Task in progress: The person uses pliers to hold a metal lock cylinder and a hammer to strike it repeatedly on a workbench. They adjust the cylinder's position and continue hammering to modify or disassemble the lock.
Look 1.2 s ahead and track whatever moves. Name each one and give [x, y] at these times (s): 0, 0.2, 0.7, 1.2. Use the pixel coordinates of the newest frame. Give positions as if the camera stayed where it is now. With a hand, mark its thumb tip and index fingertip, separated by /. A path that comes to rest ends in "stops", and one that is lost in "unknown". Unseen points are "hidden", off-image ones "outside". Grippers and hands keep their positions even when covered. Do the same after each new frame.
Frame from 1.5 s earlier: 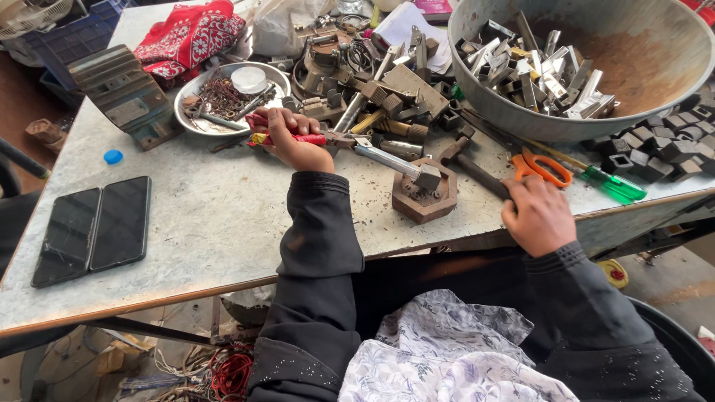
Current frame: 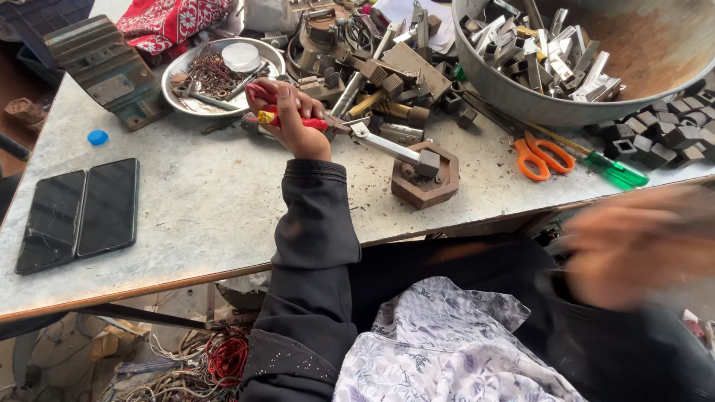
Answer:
hammer with dark handle: hidden [469, 194] [465, 184] [506, 150]
left hand: [283, 85]/[277, 91] [298, 80]/[284, 80] [303, 77]/[292, 81] [312, 75]/[301, 80]
right hand: [593, 189]/[591, 170] [497, 245]/[491, 200] [493, 238]/[492, 190] [496, 224]/[501, 182]

